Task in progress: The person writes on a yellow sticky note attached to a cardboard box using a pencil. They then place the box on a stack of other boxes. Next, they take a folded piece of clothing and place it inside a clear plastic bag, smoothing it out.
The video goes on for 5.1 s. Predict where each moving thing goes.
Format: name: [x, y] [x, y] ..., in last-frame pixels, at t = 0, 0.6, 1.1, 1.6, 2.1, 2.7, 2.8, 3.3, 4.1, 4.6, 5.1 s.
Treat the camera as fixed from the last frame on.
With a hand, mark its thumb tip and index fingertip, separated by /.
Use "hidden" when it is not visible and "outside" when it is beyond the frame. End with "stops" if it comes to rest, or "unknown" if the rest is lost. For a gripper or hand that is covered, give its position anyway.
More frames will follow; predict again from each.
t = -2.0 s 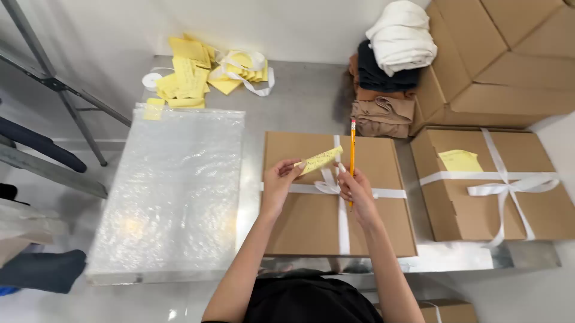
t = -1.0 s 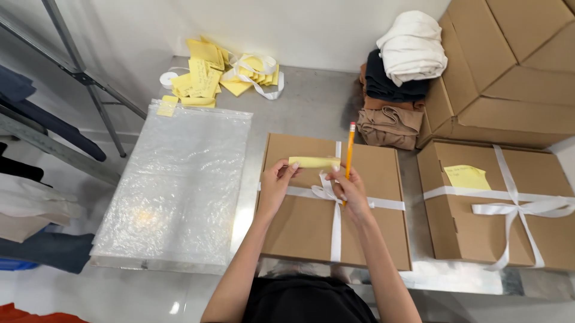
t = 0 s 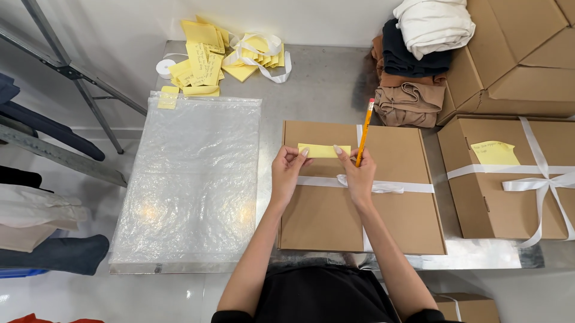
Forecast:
orange pencil with pink eraser: [364, 139] [367, 138] [369, 138] [363, 144] [358, 148] [355, 152] [356, 150] [357, 125] [337, 128] [353, 133] [341, 137]
left hand: [305, 151]/[303, 153] [304, 147]/[300, 151] [307, 150]/[291, 145] [327, 153]/[309, 146] [307, 146]/[310, 148] [313, 152]/[312, 150] [306, 151]/[310, 152] [280, 149]/[295, 145] [326, 168]/[323, 153] [308, 172]/[303, 158] [305, 173]/[304, 160]
right hand: [339, 150]/[346, 158] [340, 146]/[353, 148] [340, 148]/[349, 145] [335, 150]/[343, 147] [337, 148]/[338, 152] [340, 151]/[335, 154] [339, 151]/[334, 154] [339, 137]/[337, 143] [335, 121]/[321, 132] [332, 125]/[322, 131] [301, 140]/[312, 147]

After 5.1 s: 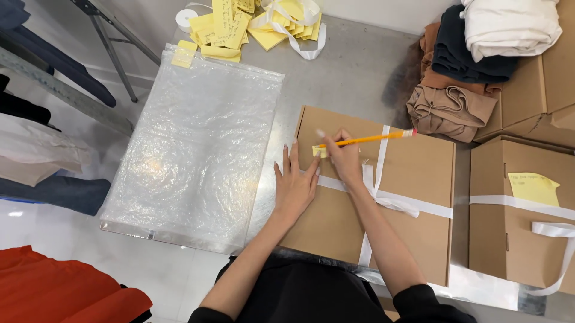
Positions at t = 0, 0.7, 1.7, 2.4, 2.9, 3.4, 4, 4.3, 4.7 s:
right hand: [321, 133]/[331, 144] [321, 141]/[327, 151] [324, 143]/[329, 151] [328, 141]/[332, 151] [328, 142]/[333, 151] [330, 142]/[334, 150] [335, 144]/[341, 151] [332, 140]/[338, 151] [331, 141]/[336, 151]

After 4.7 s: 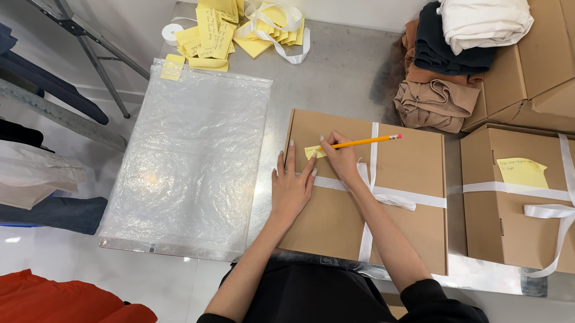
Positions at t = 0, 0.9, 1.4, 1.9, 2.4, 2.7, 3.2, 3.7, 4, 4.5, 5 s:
orange pencil with pink eraser: [360, 142] [359, 144] [369, 141] [365, 141] [365, 141] [366, 143] [367, 143] [370, 143] [370, 144] [368, 143] [379, 142]
right hand: [322, 139]/[328, 149] [326, 139]/[330, 148] [332, 137]/[336, 146] [330, 139]/[334, 147] [331, 139]/[334, 147] [332, 139]/[335, 147] [334, 139]/[338, 147] [337, 139]/[341, 147] [337, 139]/[340, 147] [339, 140]/[342, 147] [343, 136]/[346, 146]

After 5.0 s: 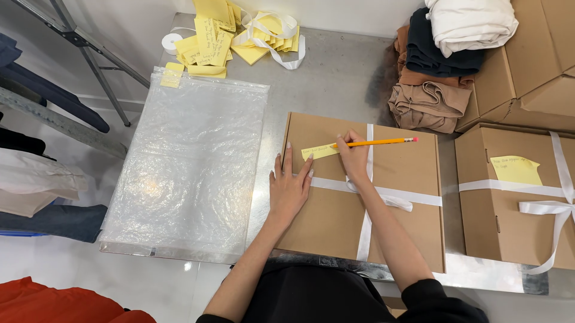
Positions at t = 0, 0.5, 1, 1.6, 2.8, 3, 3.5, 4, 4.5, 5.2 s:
orange pencil with pink eraser: [375, 143] [372, 145] [374, 144] [375, 145] [374, 152] [363, 147] [348, 143] [349, 143] [349, 142] [360, 141]
right hand: [339, 138]/[343, 147] [338, 139]/[341, 147] [341, 139]/[344, 148] [343, 139]/[346, 147] [335, 134]/[337, 139] [318, 141]/[322, 144] [308, 146]/[315, 154] [310, 149]/[316, 155] [312, 148]/[318, 156] [320, 148]/[325, 154]

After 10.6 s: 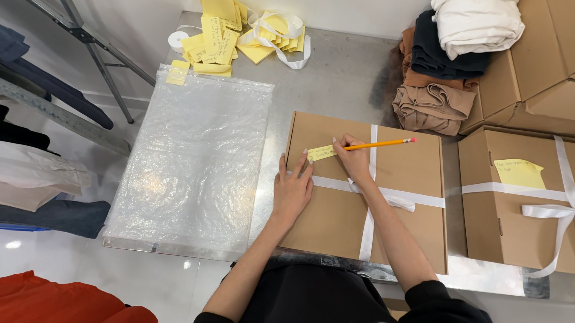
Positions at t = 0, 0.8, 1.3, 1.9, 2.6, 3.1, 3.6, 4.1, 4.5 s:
orange pencil with pink eraser: [375, 144] [375, 142] [375, 143] [377, 144] [376, 144] [389, 142] [386, 142] stops
right hand: [336, 143]/[340, 151] [338, 144]/[342, 152] [339, 141]/[343, 150] [341, 143]/[345, 151] [344, 142]/[347, 151] [349, 139]/[353, 148] stops

